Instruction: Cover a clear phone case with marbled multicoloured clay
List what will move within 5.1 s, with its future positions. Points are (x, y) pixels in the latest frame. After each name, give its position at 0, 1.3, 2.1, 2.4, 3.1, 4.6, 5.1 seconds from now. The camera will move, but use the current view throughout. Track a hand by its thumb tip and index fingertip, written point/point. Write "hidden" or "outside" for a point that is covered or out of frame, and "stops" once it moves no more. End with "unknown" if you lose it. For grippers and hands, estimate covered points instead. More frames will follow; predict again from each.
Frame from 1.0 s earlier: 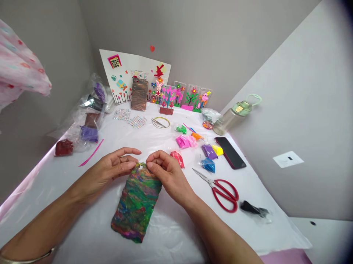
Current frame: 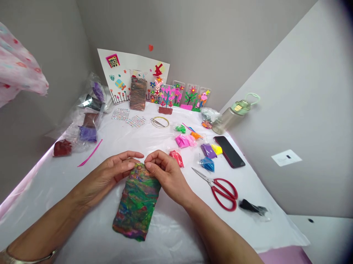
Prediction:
left hand: (138, 161)/(143, 156) (138, 161)/(144, 156) (141, 168)/(141, 166) (142, 169)/(146, 167) (141, 163)/(140, 166) (139, 161)/(140, 162) (141, 163)/(144, 162)

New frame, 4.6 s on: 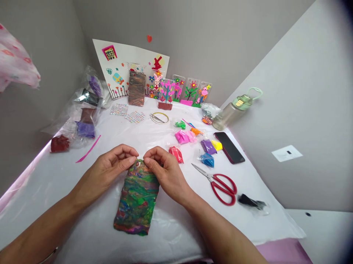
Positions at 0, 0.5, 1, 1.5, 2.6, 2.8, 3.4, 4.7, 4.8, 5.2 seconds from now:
phone case covered in green marbled clay: (137, 197) (137, 198) (131, 201) (133, 198) (138, 203) (136, 204) (133, 189) (133, 190) (134, 191) (133, 194)
left hand: (137, 157)/(139, 158) (140, 159)/(142, 157) (140, 164)/(141, 161) (138, 158)/(140, 155) (143, 164)/(144, 157) (143, 164)/(144, 157) (141, 164)/(141, 150) (137, 161)/(139, 152) (136, 162)/(138, 152) (138, 165)/(140, 153)
right hand: (143, 159)/(144, 162) (143, 160)/(144, 161) (142, 162)/(141, 164) (142, 160)/(144, 163) (143, 157)/(146, 162) (142, 158)/(146, 162) (141, 162)/(144, 157) (142, 163)/(144, 159) (141, 164)/(143, 159) (139, 166)/(141, 161)

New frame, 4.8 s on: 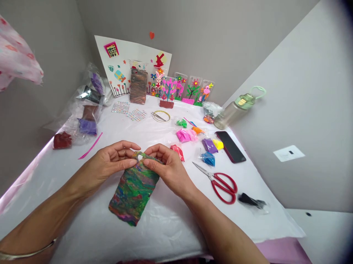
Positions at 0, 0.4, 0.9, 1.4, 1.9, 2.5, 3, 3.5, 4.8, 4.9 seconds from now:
phone case covered in green marbled clay: (135, 188) (134, 190) (134, 191) (133, 192) (134, 190) (133, 193) (133, 194) (133, 189) (137, 176) (136, 174)
left hand: (138, 159)/(140, 149) (140, 162)/(141, 151) (140, 161)/(141, 151) (141, 161)/(142, 150) (137, 157)/(140, 147) (135, 152)/(136, 157) (136, 154)/(136, 159) (136, 152)/(135, 150) (141, 158)/(143, 148) (140, 156)/(142, 148)
right hand: (143, 161)/(145, 157) (141, 163)/(143, 159) (140, 162)/(143, 159) (140, 164)/(142, 159) (140, 163)/(142, 158) (139, 164)/(141, 160) (139, 166)/(140, 161) (142, 156)/(143, 156) (141, 158)/(146, 146) (140, 162)/(146, 145)

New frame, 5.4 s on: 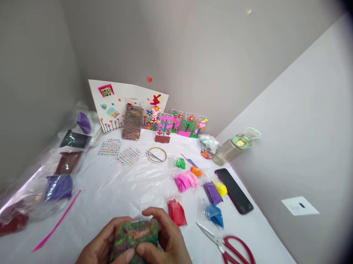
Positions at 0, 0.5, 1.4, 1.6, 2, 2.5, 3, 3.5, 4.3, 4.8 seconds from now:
phone case covered in green marbled clay: (134, 253) outside outside outside outside outside outside outside outside outside
right hand: (136, 251)/(141, 216) (143, 243)/(140, 227) (144, 249)/(148, 221) (141, 256)/(147, 234) (141, 260)/(150, 233) (143, 254)/(143, 243) outside/(142, 229) outside/(138, 236) outside/(140, 234) outside/(139, 235)

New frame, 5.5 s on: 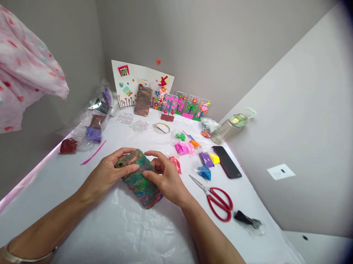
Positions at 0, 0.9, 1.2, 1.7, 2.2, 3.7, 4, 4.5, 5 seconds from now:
phone case covered in green marbled clay: (140, 178) (141, 165) (142, 163) (135, 161) (139, 160) (139, 159) (140, 163) (141, 165) (145, 159)
left hand: (140, 164)/(138, 152) (141, 164)/(140, 148) (142, 164)/(140, 148) (140, 164)/(139, 151) (139, 160)/(140, 152) (140, 163)/(142, 152) (142, 167)/(141, 157) (145, 171)/(143, 159) (145, 171)/(145, 166)
right hand: (142, 173)/(143, 155) (144, 166)/(148, 152) (146, 164)/(150, 152) (145, 164)/(149, 153) (147, 162)/(148, 157) (142, 167)/(146, 162) (143, 165)/(144, 163) (144, 165)/(144, 161) (145, 164)/(145, 155)

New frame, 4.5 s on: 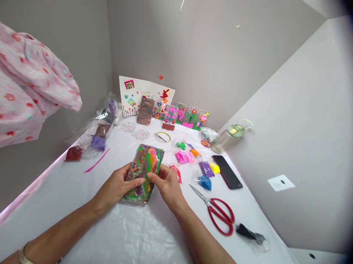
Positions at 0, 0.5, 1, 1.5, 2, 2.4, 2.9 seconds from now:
left hand: (147, 180)/(145, 168) (146, 180)/(146, 174) (144, 176)/(146, 168) (144, 172)/(147, 169) (139, 168)/(143, 167) (137, 165)/(141, 167) (138, 166)/(137, 163)

